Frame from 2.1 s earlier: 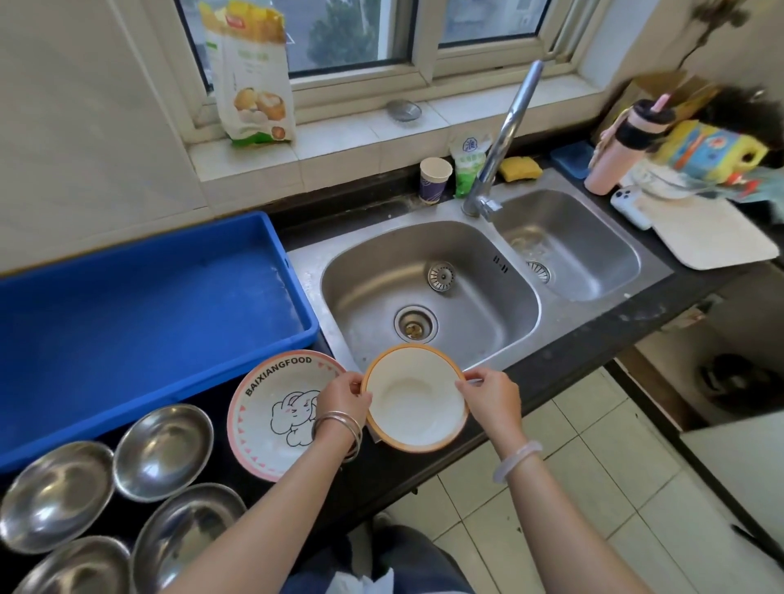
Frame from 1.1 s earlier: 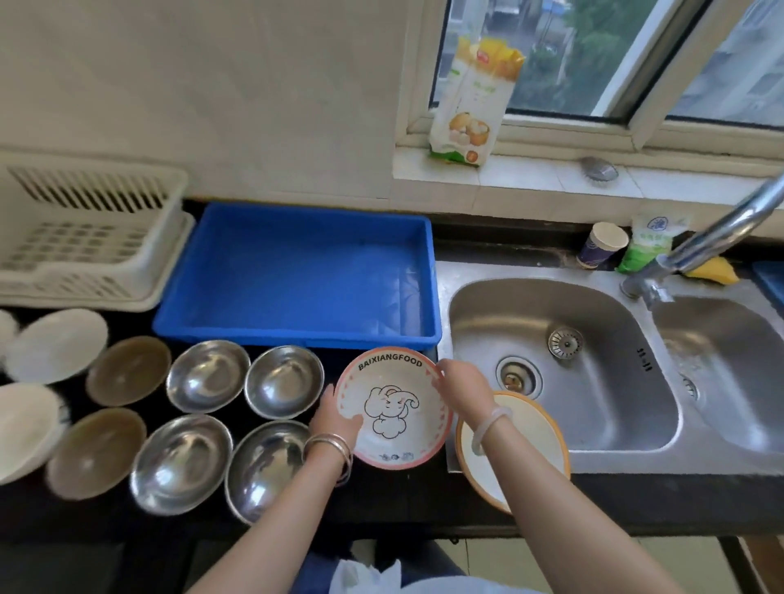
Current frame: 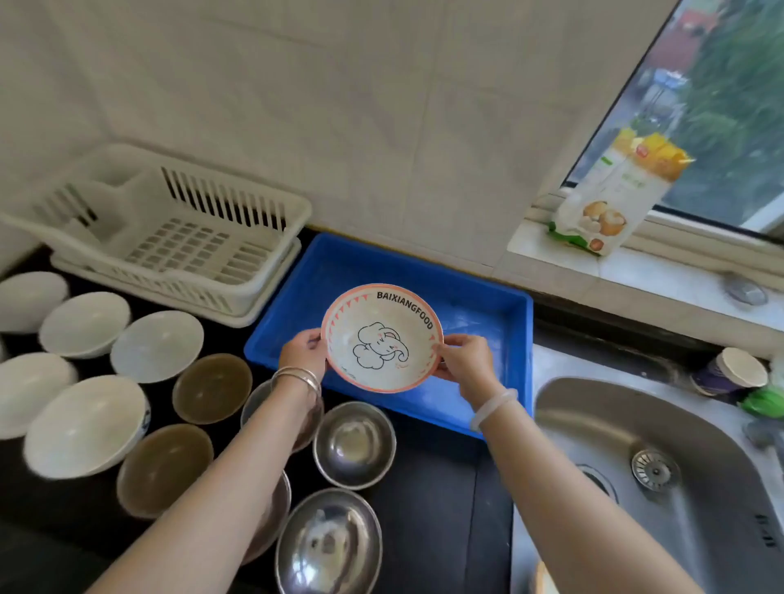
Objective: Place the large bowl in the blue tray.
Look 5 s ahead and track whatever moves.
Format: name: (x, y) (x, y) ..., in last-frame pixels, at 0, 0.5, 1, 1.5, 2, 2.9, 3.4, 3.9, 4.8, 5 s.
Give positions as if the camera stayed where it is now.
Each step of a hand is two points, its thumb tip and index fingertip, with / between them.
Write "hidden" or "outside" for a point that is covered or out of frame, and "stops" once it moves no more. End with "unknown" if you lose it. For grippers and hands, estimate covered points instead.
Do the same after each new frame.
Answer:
pink-rimmed elephant bowl: (382, 338) (348, 315) (346, 313) (342, 284) (344, 282) (342, 307) stops
orange-rimmed large bowl: (541, 579) (541, 579) (541, 579) (541, 579) (541, 579) (541, 579) (555, 584) (519, 476) (357, 282) (352, 284)
left hand: (327, 342)/(330, 333) (300, 318)/(308, 310) (309, 332)/(311, 325) (312, 302)/(315, 303) (313, 299)/(317, 300) (506, 477)/(504, 464) (544, 563)/(543, 534) (487, 449)/(489, 451) (312, 283)/(316, 268) (308, 285)/(314, 271)
right hand: (434, 349)/(433, 345) (394, 328)/(395, 327) (380, 338)/(378, 336) (374, 309)/(373, 310) (378, 307)/(378, 307) (600, 531)/(599, 513) outside (601, 506)/(593, 496) (392, 276)/(388, 279) (385, 278)/(383, 282)

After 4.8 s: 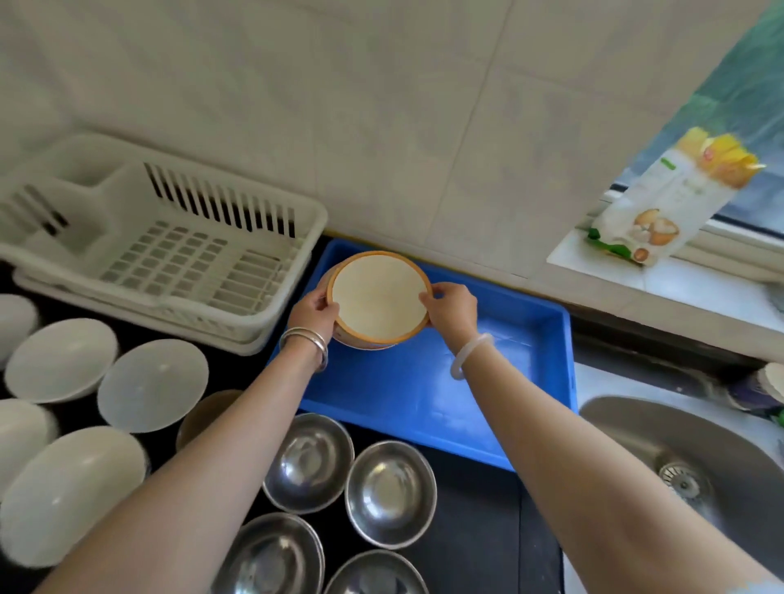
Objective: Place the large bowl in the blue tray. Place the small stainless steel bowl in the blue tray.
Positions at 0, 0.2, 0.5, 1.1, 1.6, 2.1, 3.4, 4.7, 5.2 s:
small stainless steel bowl: (391, 494) (391, 494) (391, 494) (391, 494) (391, 494) (401, 492) (416, 535) (466, 359) (458, 339)
small stainless steel bowl: (376, 576) (376, 576) (376, 576) (376, 576) (376, 576) (376, 576) (399, 533) (461, 366) (455, 346)
left hand: (334, 306)/(336, 286) (328, 305)/(332, 287) (326, 305)/(332, 291) (329, 332)/(325, 318) (354, 543)/(352, 519) (348, 558)/(362, 547) (368, 521)/(370, 502) (434, 353)/(430, 349) (429, 341)/(427, 343)
right hand: (425, 296)/(419, 298) (415, 296)/(412, 300) (410, 292)/(408, 296) (430, 308)/(417, 307) (444, 462)/(437, 476) (436, 495)/(428, 502) (452, 529)/(462, 528) (494, 354)/(492, 360) (487, 338)/(484, 346)

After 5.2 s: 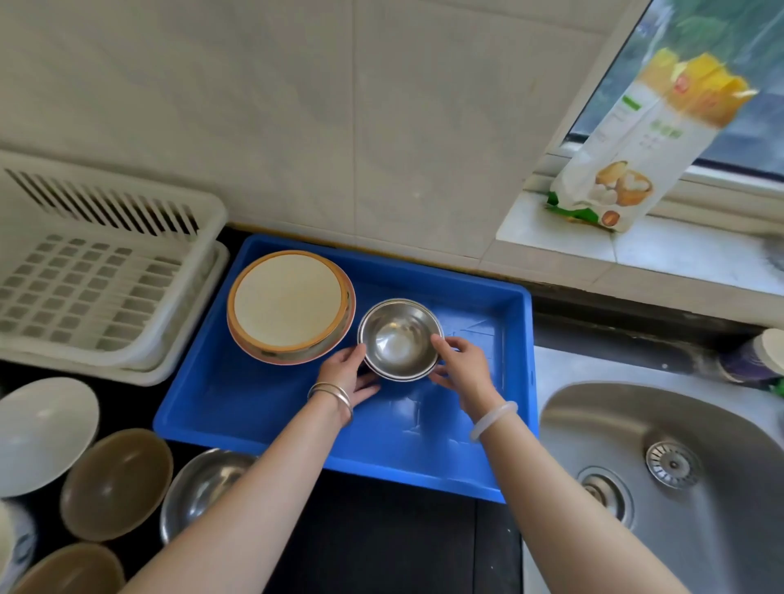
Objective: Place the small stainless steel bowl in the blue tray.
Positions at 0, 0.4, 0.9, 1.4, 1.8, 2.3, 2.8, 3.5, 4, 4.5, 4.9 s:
small stainless steel bowl: (401, 339) (402, 313) (401, 310) (402, 311) (402, 311) (402, 311) (402, 311) (402, 311) (402, 311) hidden hidden
small stainless steel bowl: (399, 347) (400, 320) (400, 318) (402, 322) (402, 322) (402, 322) (402, 322) (402, 322) (402, 322) hidden hidden
small stainless steel bowl: (205, 490) (205, 490) (205, 490) (205, 490) (205, 490) (225, 515) outside outside (267, 510) (402, 327) (409, 302)
small stainless steel bowl: outside outside outside outside outside outside outside outside (259, 535) (400, 338) (409, 310)
left hand: (366, 345)/(368, 346) (371, 329)/(374, 325) (371, 328)/(372, 322) (317, 439)/(316, 427) outside outside outside outside (205, 546)/(200, 543) (359, 340)/(366, 339) (370, 317)/(379, 316)
right hand: (434, 335)/(434, 343) (432, 313)/(433, 320) (439, 312)/(432, 321) (394, 409)/(383, 415) (269, 507)/(280, 487) (279, 513)/(267, 523) (272, 571)/(265, 589) (263, 578)/(270, 554) (317, 487)/(313, 487) (441, 328)/(442, 327) (449, 302)/(442, 303)

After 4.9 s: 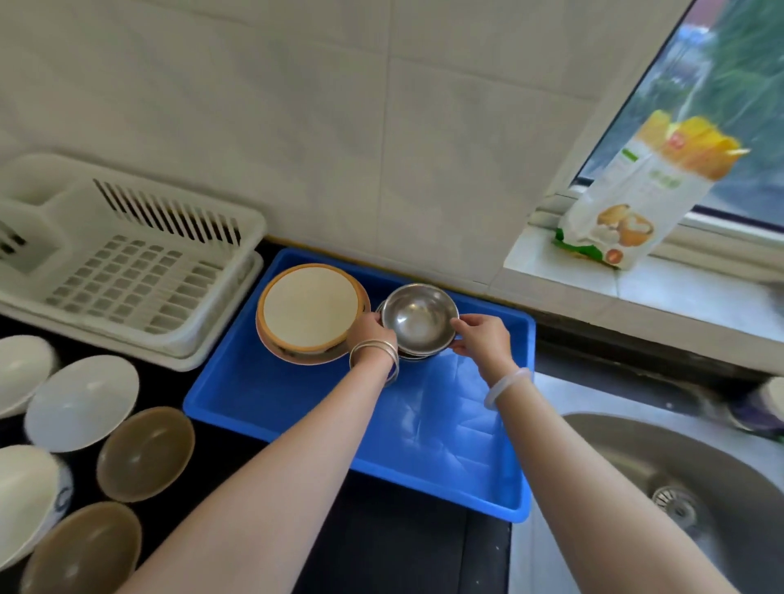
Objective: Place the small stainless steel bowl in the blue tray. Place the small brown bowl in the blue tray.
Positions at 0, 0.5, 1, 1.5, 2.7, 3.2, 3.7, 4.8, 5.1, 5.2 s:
small brown bowl: (146, 453) (146, 453) (146, 453) (146, 453) (90, 520) (86, 563) (103, 552) (467, 395) (477, 374) (480, 369)
small brown bowl: (82, 551) (82, 551) (82, 551) (82, 551) (95, 572) (107, 560) (105, 561) (466, 400) (476, 379) (478, 373)
left hand: (382, 328)/(391, 328) (394, 340)/(391, 335) (388, 346)/(397, 347) (235, 460)/(239, 440) outside/(57, 579) outside/(58, 582) outside/(61, 569) (438, 404)/(437, 392) (456, 390)/(456, 377) (458, 384)/(457, 372)
right hand: (456, 322)/(449, 322) (446, 326)/(436, 319) (448, 331)/(450, 325) (308, 427)/(298, 439) (142, 499)/(127, 506) (127, 528)/(124, 525) (132, 530)/(129, 522) (480, 425)/(479, 416) (479, 406)/(477, 395) (481, 399)/(480, 389)

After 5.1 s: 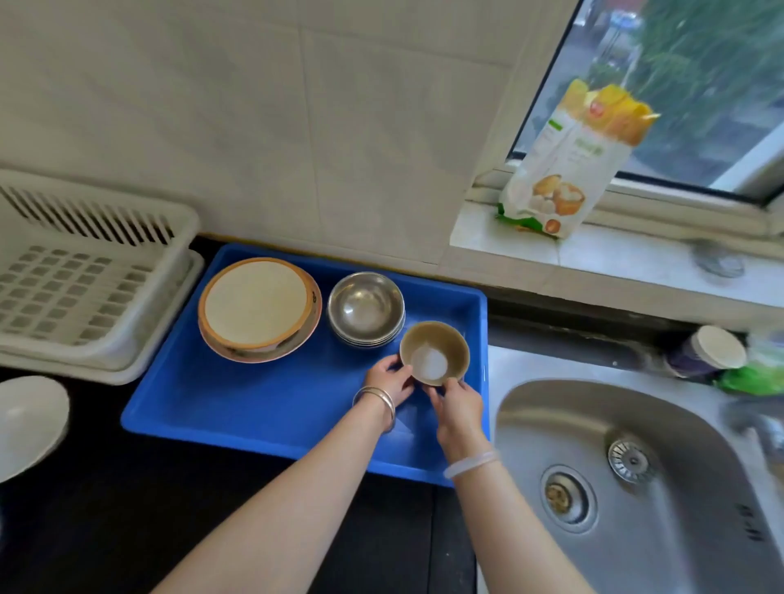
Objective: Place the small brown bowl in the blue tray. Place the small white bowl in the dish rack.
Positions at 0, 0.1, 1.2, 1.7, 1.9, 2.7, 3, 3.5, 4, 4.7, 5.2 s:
small brown bowl: (434, 353) (436, 347) (442, 323) (442, 323) (442, 323) (442, 323) (442, 323) (442, 323) (442, 323) hidden hidden
small white bowl: (27, 424) (27, 424) (27, 424) (27, 424) (27, 424) outside outside outside outside outside outside
small white bowl with blue pattern: outside outside outside outside outside outside outside outside outside outside (13, 259)
left hand: (413, 370)/(413, 358) (415, 364)/(415, 353) (383, 366)/(384, 351) (61, 511)/(53, 485) outside outside outside outside outside outside outside
right hand: (438, 384)/(435, 374) (439, 376)/(438, 368) (436, 372)/(424, 371) (169, 435)/(161, 447) (72, 446)/(98, 435) (29, 427)/(0, 432) outside outside outside outside (39, 248)/(46, 248)

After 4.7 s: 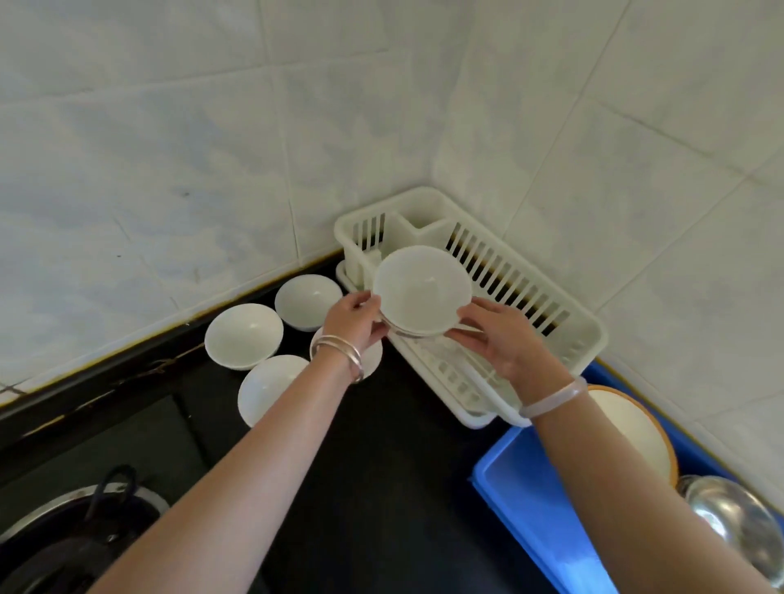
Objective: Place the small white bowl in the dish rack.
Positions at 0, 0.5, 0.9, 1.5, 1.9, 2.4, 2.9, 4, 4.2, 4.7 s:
small white bowl: (421, 289) (447, 268) stops
small white bowl with blue pattern: (419, 306) (446, 281) (443, 279) (444, 278) (438, 283) stops
small white bowl: (365, 356) (365, 356) (365, 356) (365, 356) (365, 356) (365, 356) (349, 350) (283, 390) (285, 390) (313, 371)
small white bowl: (268, 387) (268, 387) (268, 387) (268, 387) (268, 387) (268, 387) (286, 394) (289, 400) (289, 400) (316, 381)
left hand: (378, 298)/(377, 289) (411, 274)/(420, 274) (415, 269)/(419, 267) (418, 269)/(418, 274) (407, 255)/(412, 259) (285, 386)/(276, 364) (255, 418)/(244, 398) (252, 406)/(247, 390) (251, 407)/(246, 392) (280, 384)/(276, 360)
right hand: (454, 313)/(450, 301) (472, 287)/(467, 285) (469, 282)/(465, 281) (476, 271)/(472, 277) (476, 257)/(464, 266) (382, 360)/(386, 384) (374, 371)/(367, 372) (316, 385)/(317, 387) (313, 386)/(317, 369) (347, 343)/(341, 343)

